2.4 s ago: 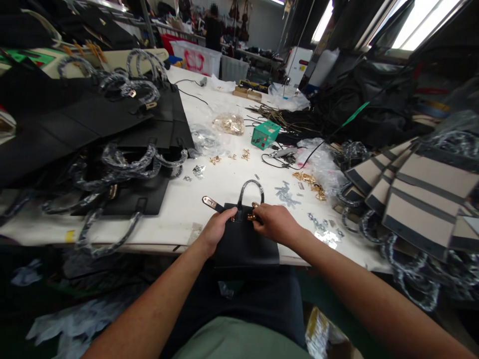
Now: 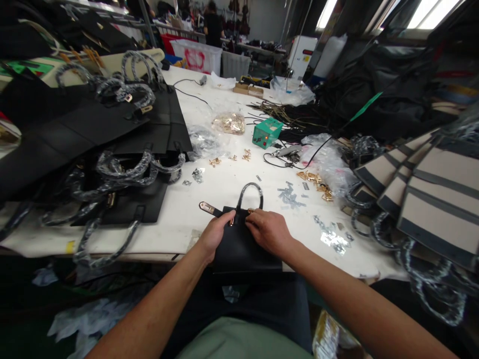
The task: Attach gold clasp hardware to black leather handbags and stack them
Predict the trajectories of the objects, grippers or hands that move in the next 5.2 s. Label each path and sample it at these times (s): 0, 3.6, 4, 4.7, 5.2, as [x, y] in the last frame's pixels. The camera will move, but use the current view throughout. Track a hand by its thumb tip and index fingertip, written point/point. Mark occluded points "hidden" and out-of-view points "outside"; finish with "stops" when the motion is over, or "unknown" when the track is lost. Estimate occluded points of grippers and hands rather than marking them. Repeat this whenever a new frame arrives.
black leather handbag: [245, 244] outside outside outside outside
black leather handbag: hidden hidden hidden [102, 154] [75, 147]
left hand: [235, 214]/[243, 216] outside outside outside outside
right hand: [249, 224]/[246, 223] [174, 212]/[178, 213] [76, 196]/[93, 200] [125, 167]/[135, 175] [99, 167]/[113, 175]

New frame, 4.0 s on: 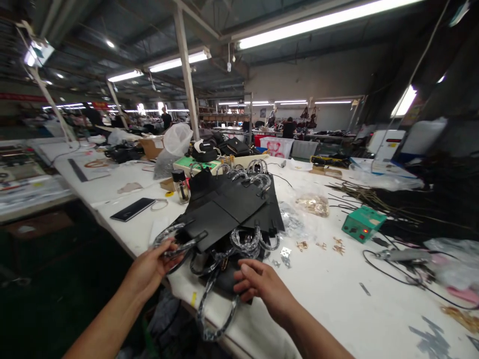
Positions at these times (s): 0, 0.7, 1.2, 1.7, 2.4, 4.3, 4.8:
black leather handbag: [219, 210] [203, 207] [220, 211] stops
black leather handbag: hidden [249, 228] [238, 222] [244, 228] [258, 250] hidden outside
left hand: [173, 244]/[174, 241] [185, 217]/[170, 222] [202, 228]/[198, 231] [210, 255]/[212, 266] [222, 299]/[218, 298] unknown
right hand: [244, 265]/[238, 264] [263, 244]/[260, 249] [252, 242]/[249, 245] [259, 255]/[257, 254] [286, 268]/[281, 262] unknown

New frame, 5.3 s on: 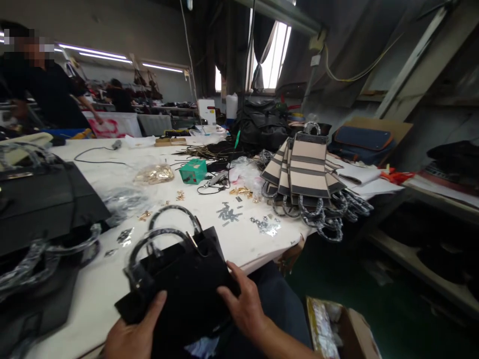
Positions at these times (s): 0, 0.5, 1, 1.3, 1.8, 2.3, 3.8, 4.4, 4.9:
black leather handbag: [183, 294] [191, 293] [185, 279] [188, 276] [190, 267] [185, 271] [178, 293] [176, 293] [170, 298]
small gold clasp piece: hidden hidden hidden hidden [230, 192] [223, 204] [172, 265] [169, 267] [159, 277]
left hand: [163, 289]/[156, 290] [167, 284]/[156, 273] [161, 268]/[151, 263] [163, 264]/[152, 262] [171, 254]/[160, 251] [173, 259]/[172, 256] [165, 270]/[157, 276] [147, 279]/[153, 278] [144, 282]/[152, 276]
right hand: [223, 288]/[229, 264] [222, 281]/[223, 269] [214, 270]/[214, 261] [229, 226]/[229, 225] [232, 194]/[232, 195] [223, 205]/[227, 205] [177, 264]/[177, 265] [173, 266]/[175, 266] [161, 280]/[163, 281]

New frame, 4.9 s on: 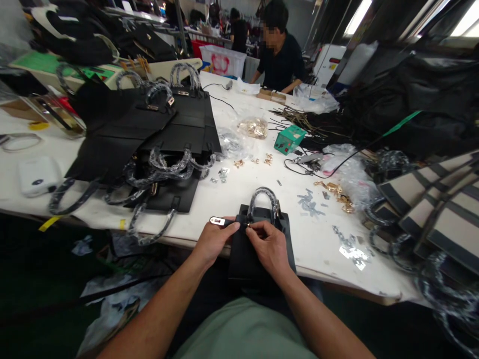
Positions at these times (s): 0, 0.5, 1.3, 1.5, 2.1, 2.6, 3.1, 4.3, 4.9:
black leather handbag: [254, 249] [251, 249] [251, 251] [253, 250] [264, 249] [274, 236] [267, 228] [265, 243] [267, 247]
small gold clasp piece: hidden hidden hidden hidden hidden hidden hidden [296, 205] [291, 215]
left hand: [242, 224]/[243, 219] [239, 224]/[241, 218] [240, 225]/[239, 221] [237, 224]/[237, 218] [249, 225]/[244, 219] [263, 216]/[260, 215] [255, 212]/[250, 209] [254, 217]/[251, 216] [255, 220]/[252, 218]
right hand: [251, 229]/[250, 230] [248, 230]/[248, 223] [244, 228]/[245, 223] [246, 228]/[246, 223] [252, 226]/[253, 226] [318, 190]/[316, 189] [317, 179]/[315, 184] [298, 209]/[294, 209] [297, 219]/[292, 225]

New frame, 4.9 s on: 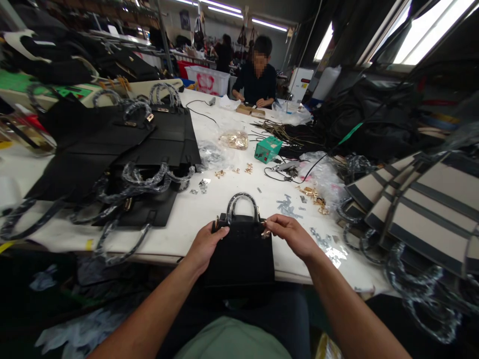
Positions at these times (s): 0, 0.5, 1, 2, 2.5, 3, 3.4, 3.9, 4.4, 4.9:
small gold clasp piece: [263, 220] [263, 231] [263, 227] [269, 226] [271, 225] [269, 227] stops
left hand: [230, 228]/[229, 227] [229, 228]/[228, 229] [232, 234]/[231, 226] [241, 218]/[251, 219] [241, 218]/[254, 221] stops
right hand: [267, 224]/[265, 231] [266, 232]/[264, 235] [265, 230]/[264, 230] [272, 226]/[269, 225] [274, 229]/[273, 230] [273, 232]/[270, 228] stops

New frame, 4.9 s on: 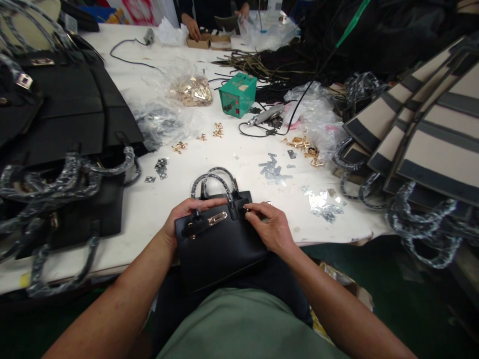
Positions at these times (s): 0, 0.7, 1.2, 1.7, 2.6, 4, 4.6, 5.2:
black leather handbag: [222, 242] [219, 243] [218, 244] [218, 246] [218, 246] [211, 249] [218, 243] [214, 225]
small gold clasp piece: [193, 236] [191, 237] [192, 237] [190, 240] [191, 239] [182, 242] hidden hidden
small gold clasp piece: [245, 209] [243, 209] [241, 209] [237, 211] [237, 209] [232, 216] hidden hidden
left hand: [204, 204]/[228, 202] [203, 203]/[227, 202] [202, 204]/[228, 202] [201, 205]/[226, 201] [200, 204]/[226, 201] [192, 203]/[218, 203] [195, 226]/[179, 201] [183, 216]/[187, 203]
right hand: [250, 214]/[244, 209] [247, 214]/[241, 208] [244, 214]/[240, 208] [241, 214]/[237, 212] [240, 213]/[237, 212] [234, 213]/[236, 209] [239, 208]/[242, 198] [169, 153]/[171, 144]

